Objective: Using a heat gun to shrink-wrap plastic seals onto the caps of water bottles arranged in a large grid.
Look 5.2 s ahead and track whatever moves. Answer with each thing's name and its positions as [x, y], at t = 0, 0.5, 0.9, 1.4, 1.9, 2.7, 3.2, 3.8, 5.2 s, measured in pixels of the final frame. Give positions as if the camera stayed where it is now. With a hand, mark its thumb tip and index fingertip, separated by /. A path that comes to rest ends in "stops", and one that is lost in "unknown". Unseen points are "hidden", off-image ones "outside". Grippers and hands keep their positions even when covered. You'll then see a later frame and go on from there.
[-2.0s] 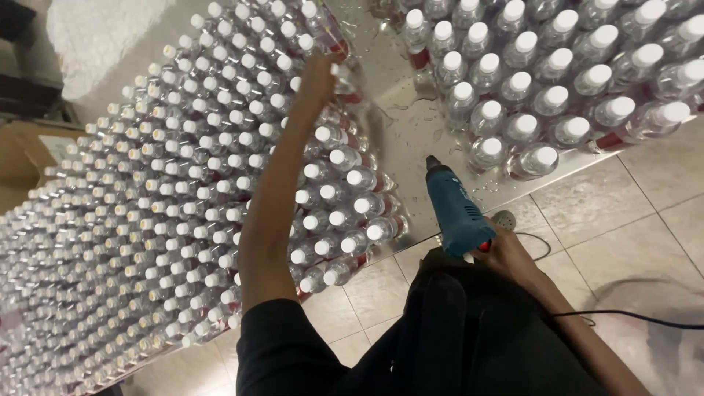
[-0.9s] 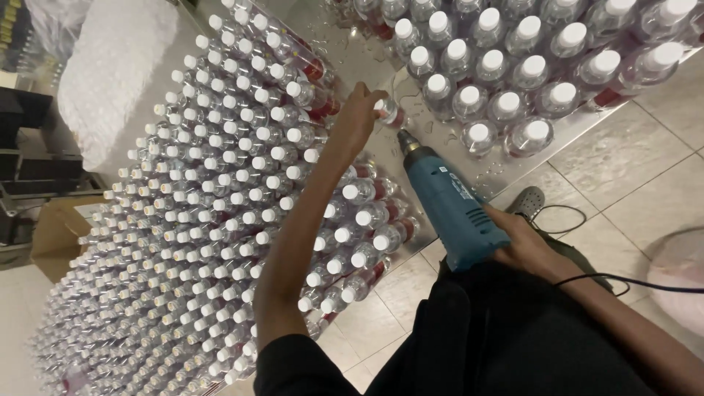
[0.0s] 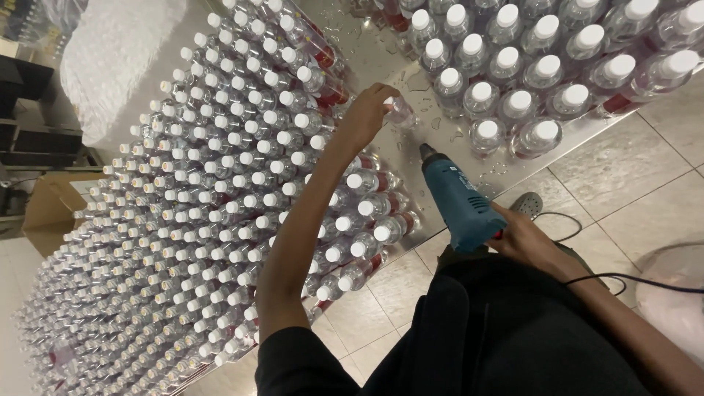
blue heat gun: [460, 200] [455, 202] [447, 198] [457, 209] [467, 221] [466, 220] [479, 215] [495, 220] [554, 236]
white-capped water bottle with red label: [398, 109] [395, 115] [384, 113] [361, 112] hidden hidden hidden hidden hidden
white-capped water bottle with red label: [450, 89] [450, 89] [450, 89] [450, 89] [425, 78] [404, 126] [404, 132] [375, 136] hidden
white-capped water bottle with red label: [486, 136] [486, 136] [486, 136] [486, 136] [486, 136] [486, 136] [486, 136] [486, 136] [437, 162]
left hand: [395, 103]/[399, 95] [387, 110]/[393, 101] [372, 104]/[379, 102] [366, 93]/[370, 68] [422, 59]/[426, 37] [401, 115]/[404, 108] [401, 123]/[396, 114] [363, 109]/[352, 105] [441, 154]/[427, 147]
right hand: [483, 245]/[477, 207] [479, 242]/[477, 213] [474, 237]/[469, 200] [478, 246]/[472, 217] [491, 261]/[485, 231] [486, 261]/[481, 242] [497, 256]/[506, 236] [521, 256]/[525, 243] [602, 276]/[580, 247]

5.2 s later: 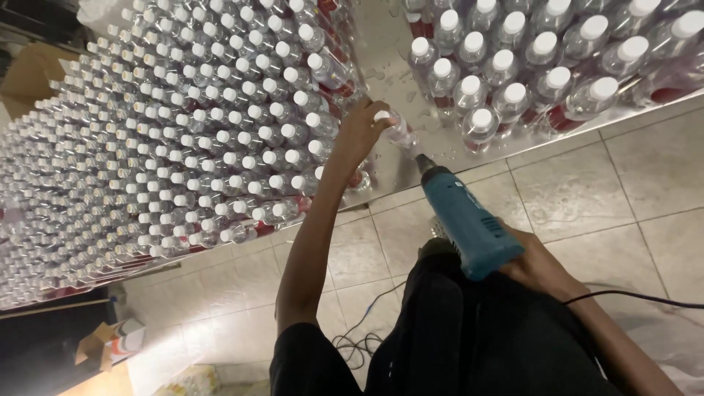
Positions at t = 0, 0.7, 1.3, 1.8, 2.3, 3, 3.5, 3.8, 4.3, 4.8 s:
blue heat gun: [466, 219] [451, 222] [449, 226] [461, 216] [455, 202] [453, 207] [444, 213] [443, 215] [461, 221] [470, 209]
white-capped water bottle with red label: [396, 129] [385, 130] [350, 96] hidden hidden hidden hidden hidden hidden hidden
white-capped water bottle with red label: [424, 63] [424, 63] [424, 63] [414, 70] [393, 120] [387, 127] [376, 129] [351, 128] hidden hidden
white-capped water bottle with red label: [442, 82] [442, 82] [442, 82] [442, 82] [442, 82] [442, 82] [442, 82] [442, 82] [440, 88] [405, 120]
left hand: [395, 118]/[388, 110] [386, 117]/[377, 107] [352, 115]/[342, 87] [419, 49]/[414, 39] [393, 111]/[388, 93] [381, 115]/[391, 106] [373, 123]/[377, 112] [353, 122]/[349, 108] [460, 86]/[458, 56] [400, 117]/[395, 101]
right hand: [490, 261]/[484, 234] [470, 260]/[469, 250] [456, 266]/[467, 254] [479, 257]/[473, 233] [467, 242]/[470, 224] [469, 250]/[477, 242] [457, 257]/[459, 233] [459, 259]/[462, 242] [478, 262]/[481, 250] [490, 246]/[486, 228]

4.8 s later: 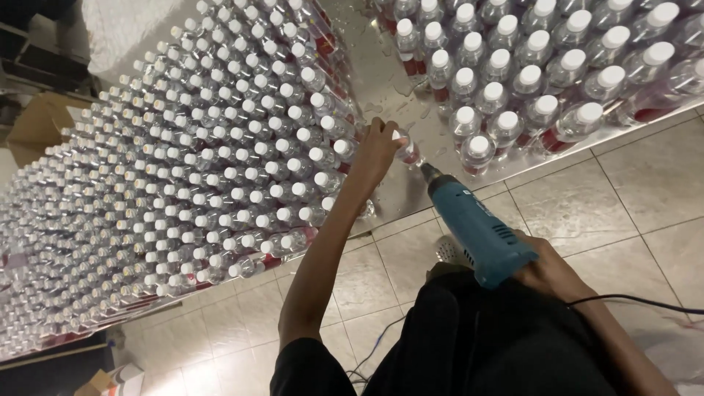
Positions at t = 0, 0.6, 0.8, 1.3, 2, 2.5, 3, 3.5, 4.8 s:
blue heat gun: [476, 229] [476, 233] [469, 233] [468, 236] [472, 239] [470, 245] [476, 238] [472, 218] [468, 239]
white-capped water bottle with red label: [406, 147] [402, 150] [397, 151] [391, 154] [357, 176] hidden hidden hidden hidden
white-capped water bottle with red label: [408, 46] [408, 46] [408, 46] [408, 46] [408, 46] [408, 46] [404, 91] [403, 130] [391, 155]
left hand: [401, 145]/[395, 130] [397, 137]/[397, 124] [391, 146]/[399, 141] [375, 158]/[390, 142] [347, 177]/[353, 165] [393, 71]/[398, 40] [395, 81]/[392, 76] [393, 131]/[404, 110] [388, 150]/[385, 141]
right hand: [500, 265]/[494, 248] [502, 265]/[496, 259] [490, 274]/[483, 245] [499, 278]/[485, 254] [496, 276]/[486, 248] [499, 281]/[490, 260] [500, 277]/[492, 262] [493, 265]/[493, 251] [498, 281]/[498, 271]

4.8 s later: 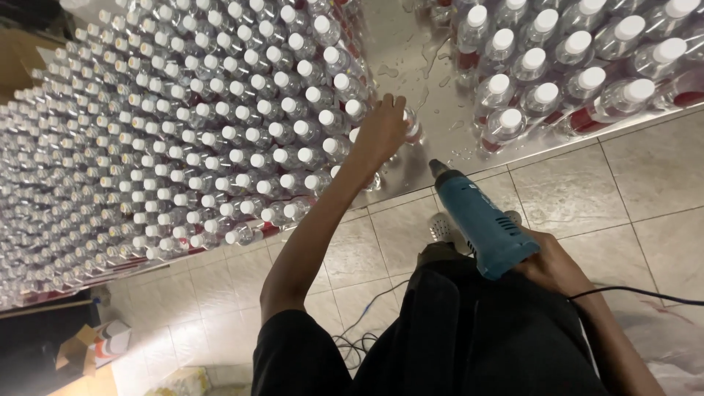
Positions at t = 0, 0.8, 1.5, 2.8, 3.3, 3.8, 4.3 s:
blue heat gun: [481, 220] [492, 234] [541, 254] [526, 226] [552, 211] [546, 211] [524, 205]
white-capped water bottle with red label: [502, 129] [502, 129] [456, 142] [425, 149] [404, 210] [347, 202] [342, 200]
left hand: [406, 119]/[403, 109] [420, 155]/[423, 131] [453, 144]/[450, 127] [412, 154]/[421, 119] [392, 209]/[387, 197] [333, 206]/[328, 191] [359, 214]/[333, 209]
right hand: [507, 263]/[509, 254] [521, 272]/[507, 242] [561, 299]/[553, 280] [556, 261]/[543, 242] [592, 253]/[599, 242] [583, 255]/[586, 239] [564, 249]/[559, 231]

